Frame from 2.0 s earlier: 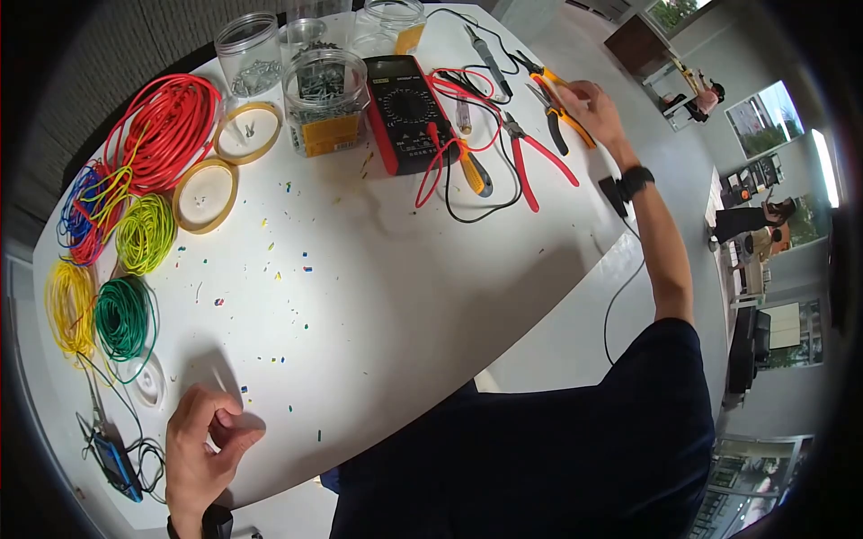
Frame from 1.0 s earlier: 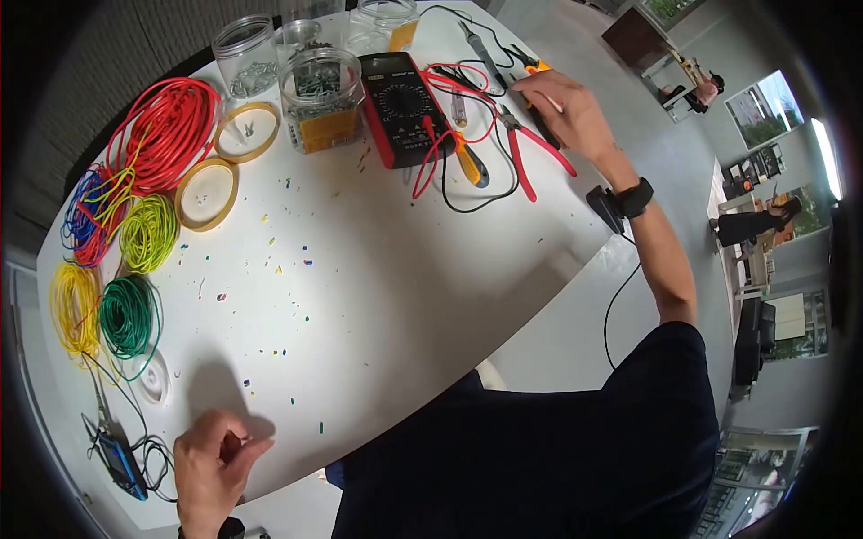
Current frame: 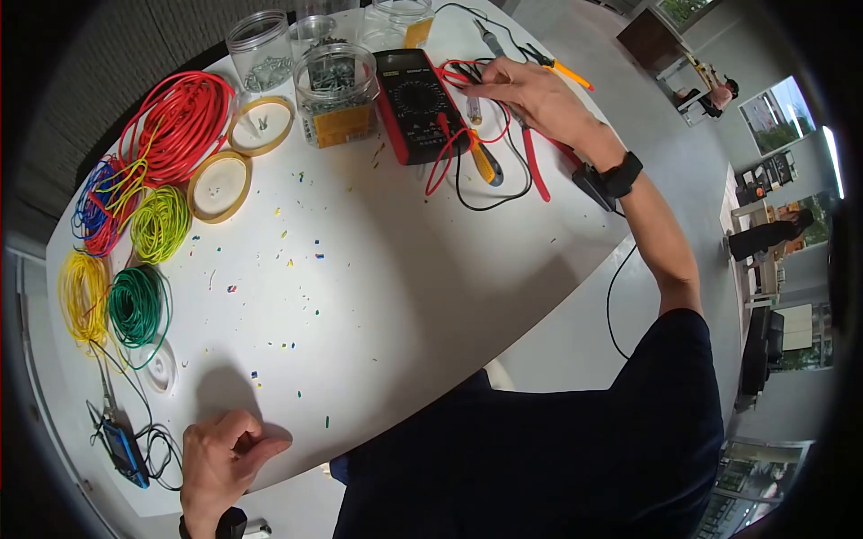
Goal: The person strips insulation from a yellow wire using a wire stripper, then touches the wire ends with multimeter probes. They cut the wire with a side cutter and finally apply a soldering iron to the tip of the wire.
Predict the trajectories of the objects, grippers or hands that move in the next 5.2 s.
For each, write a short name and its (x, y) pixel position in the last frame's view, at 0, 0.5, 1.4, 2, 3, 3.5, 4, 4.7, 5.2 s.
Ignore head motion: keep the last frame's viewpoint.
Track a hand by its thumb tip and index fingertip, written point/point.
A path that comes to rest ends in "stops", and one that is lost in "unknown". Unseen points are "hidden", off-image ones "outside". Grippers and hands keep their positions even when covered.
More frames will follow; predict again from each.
red and black multimeter probes: (465, 77) (473, 79) (586, 22) (337, 251) (351, 237) stops
clear tester screwdriver: (473, 108) (473, 108) (473, 108) (473, 108) (512, 101) (533, 98) (484, 146) (204, 175) (205, 175)
left hand: (283, 446)/(248, 441) (282, 441)/(249, 439) (273, 434)/(263, 430) (340, 399)/(330, 324) (135, 407)/(137, 394) (125, 283)/(102, 235) (133, 218)/(131, 188) (146, 268)/(144, 234) (148, 270)/(148, 238)
right hand: (504, 103)/(472, 90) (513, 92)/(487, 78) (611, 67)/(619, 43) (378, 308)/(373, 293) (517, 123)/(477, 104) (517, 96)/(508, 85) (465, 123)/(481, 101) (182, 191)/(175, 167) (177, 194)/(180, 179)

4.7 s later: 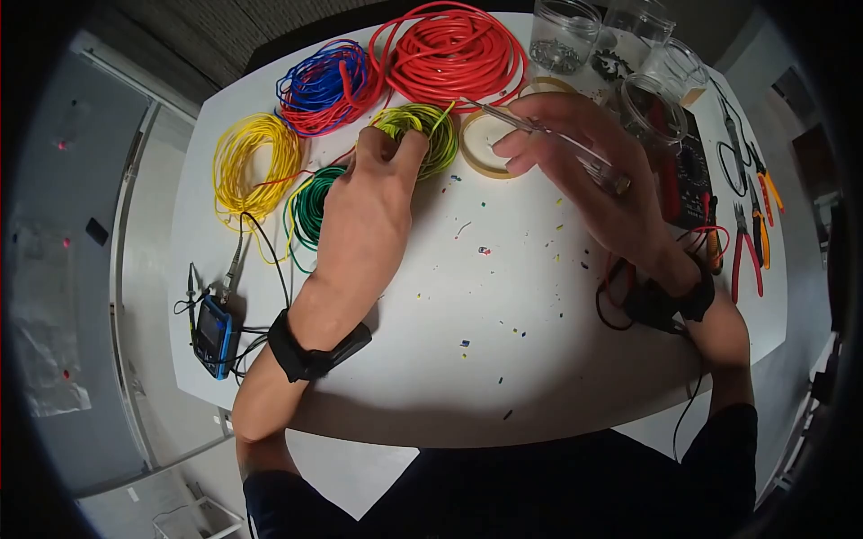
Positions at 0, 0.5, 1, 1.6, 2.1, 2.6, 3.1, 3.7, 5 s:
clear tester screwdriver: (556, 140) (561, 141) (557, 143) (567, 147) (557, 151) (562, 148) (573, 167) (441, 245) (414, 239)
left hand: (391, 181)/(410, 145) (393, 183)/(415, 152) (397, 173)/(415, 147) (390, 174)/(419, 142) (391, 179)/(416, 144) (401, 173)/(403, 151) (287, 198)/(271, 166) (308, 216)/(311, 201) (304, 221)/(308, 209)
right hand: (544, 144)/(522, 109) (541, 144)/(526, 124) (545, 144)/(521, 127) (542, 149)/(528, 129) (530, 165)/(512, 130) (532, 163)/(518, 109) (560, 183)/(516, 126) (421, 265)/(373, 212) (414, 265)/(370, 210)

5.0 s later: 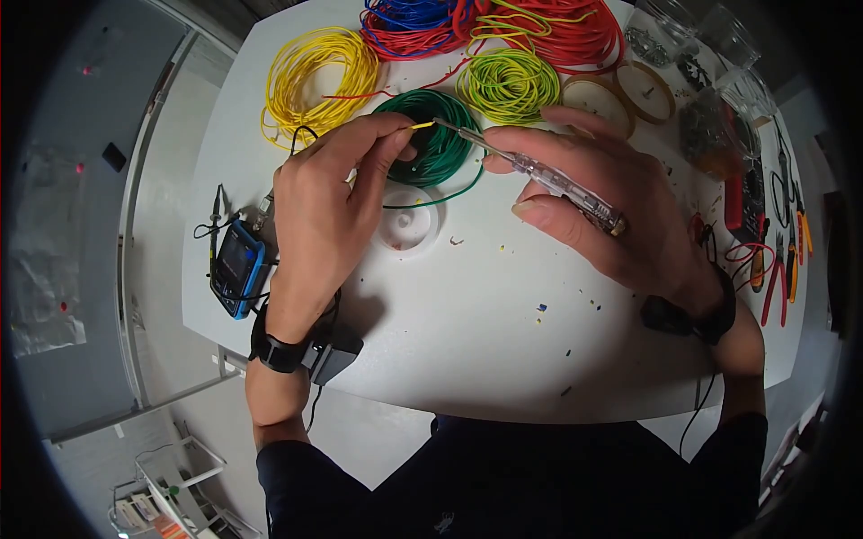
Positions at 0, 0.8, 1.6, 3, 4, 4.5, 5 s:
clear tester screwdriver: (546, 178) (565, 163) (560, 201) (557, 207) (554, 193) (423, 142) (421, 147)
yellow wire coil: (321, 85) (320, 83) (305, 78) stops
left hand: (394, 138)/(397, 126) (397, 134)/(395, 107) (422, 169)/(437, 145) (429, 173)/(438, 144) (333, 115)/(335, 99) (341, 114)/(339, 106) (343, 118)/(338, 110)
right hand: (536, 207)/(501, 134) (545, 200)/(514, 118) (546, 221)/(511, 158) (544, 221)/(502, 176) (536, 227)/(496, 160) (414, 171)/(380, 108) (394, 190)/(375, 121)

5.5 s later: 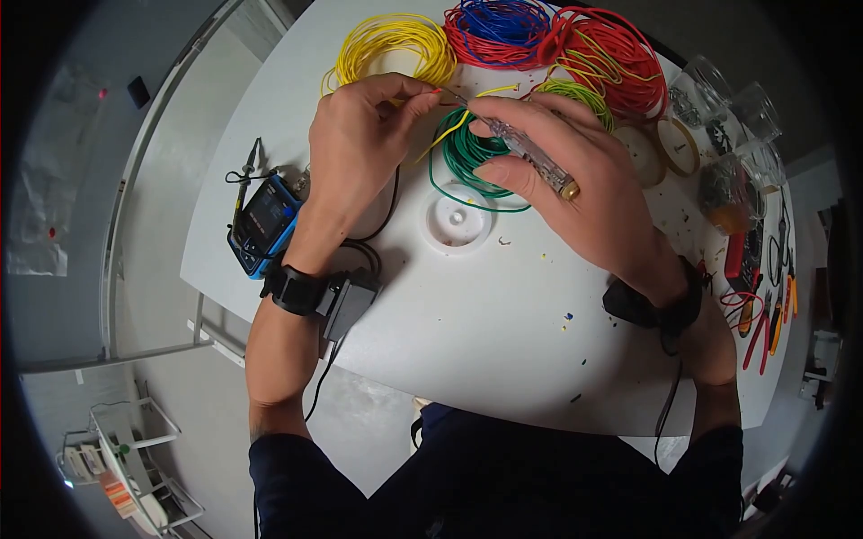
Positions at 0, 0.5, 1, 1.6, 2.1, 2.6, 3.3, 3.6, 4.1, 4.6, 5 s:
clear tester screwdriver: (522, 147) (528, 147) (529, 149) (624, 110) (631, 97) (579, 100) (565, 107) stops
thin red wire coil: (496, 54) (501, 54) (514, 50) (532, 44) stops
right hand: (488, 179)/(484, 114) (486, 181)/(489, 113) (486, 182)/(490, 114) (568, 128)/(582, 50) (604, 90)/(586, 52) (554, 105)/(549, 61) (538, 120)/(535, 70) (536, 123)/(536, 70) (536, 123)/(538, 68) (534, 129)/(538, 69) (534, 130)/(537, 67)

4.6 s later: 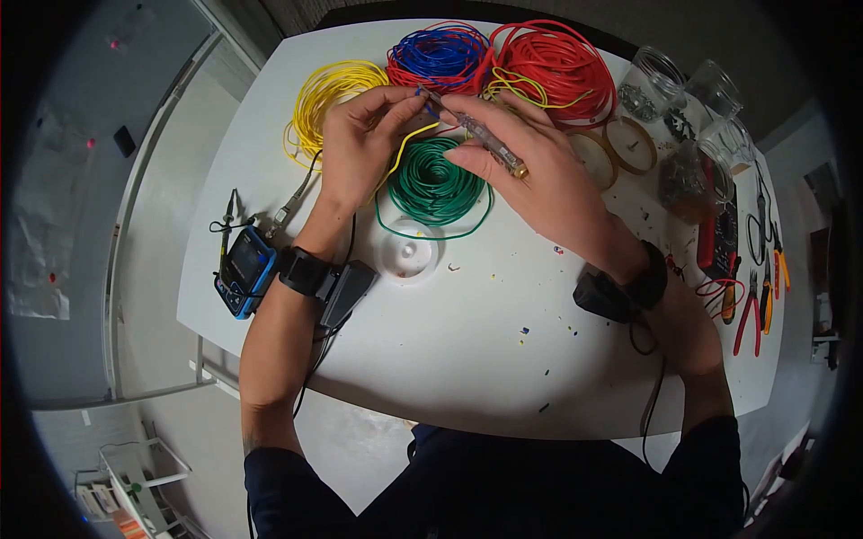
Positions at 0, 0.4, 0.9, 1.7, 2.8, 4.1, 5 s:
clear tester screwdriver: (483, 136) (481, 139) (480, 138) (487, 130) (545, 166) (605, 83) (590, 89)
left hand: (418, 106)/(424, 96) (416, 105)/(422, 97) (415, 106)/(423, 96) (350, 61)/(358, 56) (351, 146)/(348, 137) (484, 72)/(488, 65) (462, 58)/(467, 46)
right hand: (453, 163)/(456, 103) (456, 163)/(455, 101) (454, 166)/(458, 100) (456, 156)/(458, 100) (482, 150)/(489, 130) (580, 74)/(563, 55) (564, 91)/(556, 60)

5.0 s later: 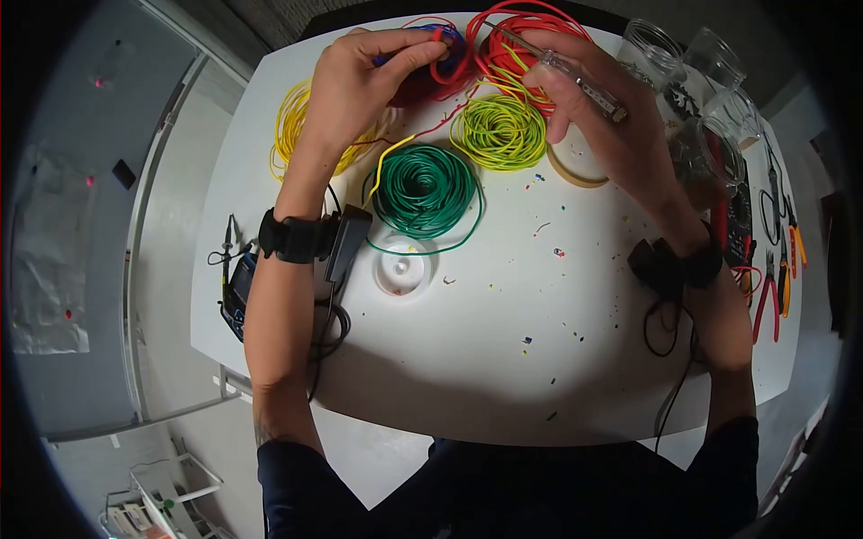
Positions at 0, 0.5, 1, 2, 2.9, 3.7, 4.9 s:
clear tester screwdriver: (573, 77) (568, 80) (563, 79) (563, 83) (563, 89) (573, 105) (571, 110)
thick red cable coil: (529, 49) (535, 46) (535, 46) (535, 46) (545, 43) (550, 44) (552, 45)
left hand: (432, 58)/(437, 43) (378, 40)/(389, 15) (340, 43)/(343, 22) (307, 15)/(335, 48) (457, 69)/(462, 53) (454, 66)/(467, 60) (452, 71)/(468, 65)
right hand: (543, 83)/(531, 48) (543, 85)/(530, 47) (537, 88)/(525, 51) (541, 91)/(524, 52) (541, 93)/(521, 56) (541, 103)/(527, 71) (544, 108)/(530, 82)

